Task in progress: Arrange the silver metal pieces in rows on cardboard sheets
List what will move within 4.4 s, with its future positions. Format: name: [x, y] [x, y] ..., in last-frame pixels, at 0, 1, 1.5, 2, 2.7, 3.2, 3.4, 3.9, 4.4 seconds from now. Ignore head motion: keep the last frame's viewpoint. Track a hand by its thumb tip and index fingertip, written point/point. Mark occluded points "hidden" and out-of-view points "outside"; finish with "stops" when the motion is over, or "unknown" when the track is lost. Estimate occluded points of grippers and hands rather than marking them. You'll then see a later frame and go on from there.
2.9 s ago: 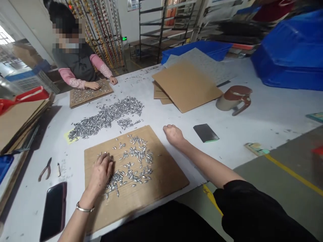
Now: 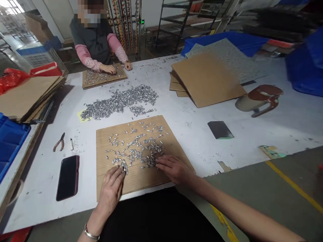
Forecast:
handful of silver metal pieces: [137, 110] [137, 110] [135, 110] [136, 109] [119, 146] hidden hidden hidden hidden
left hand: [122, 179]/[127, 171] [123, 162]/[128, 157] [105, 146]/[108, 142] [104, 150]/[106, 146] [105, 160]/[108, 156] [120, 174]/[122, 167] [128, 174]/[131, 168] [132, 164]/[135, 157] [118, 163]/[120, 157]
right hand: [163, 168]/[152, 165] [148, 139]/[142, 136] [135, 115]/[138, 110] [134, 110]/[136, 109] [118, 150]/[115, 151] [129, 180]/[130, 179] [153, 173]/[148, 172] [160, 161]/[152, 158] [157, 157]/[149, 154]

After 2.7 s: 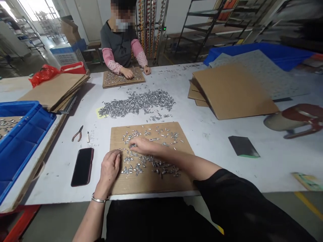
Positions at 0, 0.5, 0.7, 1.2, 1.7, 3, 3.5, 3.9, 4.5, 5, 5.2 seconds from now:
left hand: [119, 156]/[122, 153] [132, 171]/[135, 166] [139, 173]/[144, 168] [144, 165]/[148, 158] [130, 161]/[133, 156] [131, 177]/[137, 170] [149, 183]/[157, 177] [137, 165]/[142, 160] [129, 143]/[133, 140] [120, 135]/[123, 134] [122, 132]/[126, 129]
right hand: [131, 149]/[128, 149] [140, 180]/[140, 179] [165, 177]/[160, 175] [173, 167]/[165, 162] [170, 162]/[162, 158] [147, 187]/[139, 182] [179, 183]/[171, 174] [186, 171]/[179, 165] [147, 150]/[142, 147] [138, 139]/[135, 136] [143, 133]/[139, 132]

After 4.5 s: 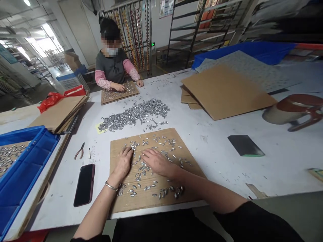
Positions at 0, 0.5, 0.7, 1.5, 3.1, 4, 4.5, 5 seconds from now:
brown cardboard sheet: [152, 167] [152, 167] [152, 167] [153, 167] [150, 156] [155, 158] stops
batch of silver metal pieces: [151, 165] [149, 169] [148, 168] [152, 165] [153, 157] [154, 153] [153, 153] [157, 154]
left hand: [128, 156]/[133, 152] [120, 149]/[123, 147] [121, 145]/[125, 142] [112, 166]/[112, 163] [113, 169]/[116, 166] [128, 159]/[131, 157] [128, 152]/[131, 150] [118, 178]/[120, 179]
right hand: [147, 161]/[142, 159] [138, 150]/[135, 148] [141, 144]/[138, 143] [188, 153]/[188, 153] [151, 133]/[149, 134] [154, 157]/[149, 156] [181, 150]/[177, 149] [149, 179]/[150, 182]

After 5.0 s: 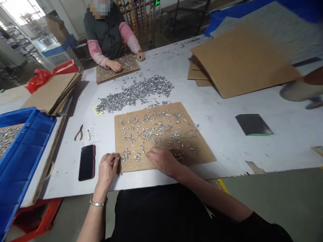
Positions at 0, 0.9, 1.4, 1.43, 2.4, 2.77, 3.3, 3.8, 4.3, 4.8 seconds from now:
left hand: [117, 158]/[119, 158] [123, 166]/[125, 166] [119, 162]/[122, 163] [119, 162]/[122, 163] [125, 160]/[127, 163] [117, 156]/[120, 157] [119, 153]/[123, 153] [118, 161]/[121, 162] [116, 160]/[118, 161] [123, 164]/[125, 166]
right hand: [148, 157]/[148, 160] [134, 162]/[136, 164] [132, 157]/[133, 159] [132, 158]/[133, 160] [132, 150]/[135, 154] [128, 148]/[129, 149] [138, 156]/[141, 157] [136, 155]/[138, 156] [144, 155]/[146, 156] [143, 149]/[145, 151]

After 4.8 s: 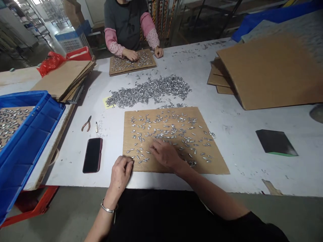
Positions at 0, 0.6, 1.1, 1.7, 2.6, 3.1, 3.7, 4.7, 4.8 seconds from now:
left hand: [131, 161]/[133, 163] [144, 159]/[145, 160] [143, 160]/[144, 158] [144, 150]/[146, 154] [129, 154]/[131, 154] [126, 155]/[128, 153] [125, 155]/[128, 154] [123, 155]/[125, 155] [123, 155]/[125, 155]
right hand: [152, 148]/[153, 151] [161, 158]/[161, 159] [154, 159]/[157, 162] [153, 155]/[154, 157] [161, 157]/[159, 159] [154, 148]/[155, 151] [153, 151]/[156, 153] [153, 141]/[153, 143] [153, 143]/[153, 145]

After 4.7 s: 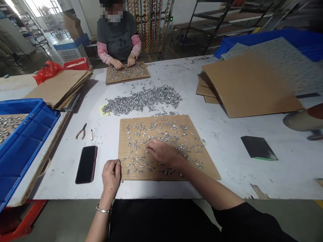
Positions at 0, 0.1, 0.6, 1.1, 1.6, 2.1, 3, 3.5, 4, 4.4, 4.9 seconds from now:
left hand: [119, 163]/[120, 163] [118, 163]/[120, 163] [119, 163]/[119, 162] [153, 169]/[154, 168] [142, 166]/[144, 165] [142, 165]/[143, 163] [140, 168]/[141, 166] [152, 165]/[153, 165] [151, 158]/[151, 158] [142, 157]/[144, 157] [160, 162]/[161, 164]
right hand: [149, 149]/[148, 151] [149, 150]/[149, 153] [152, 155]/[151, 158] [167, 172]/[167, 173] [155, 160]/[157, 163] [163, 161]/[164, 164] [172, 166]/[171, 169] [168, 165]/[169, 168] [164, 159]/[165, 161] [157, 159]/[157, 162] [175, 167]/[174, 170]

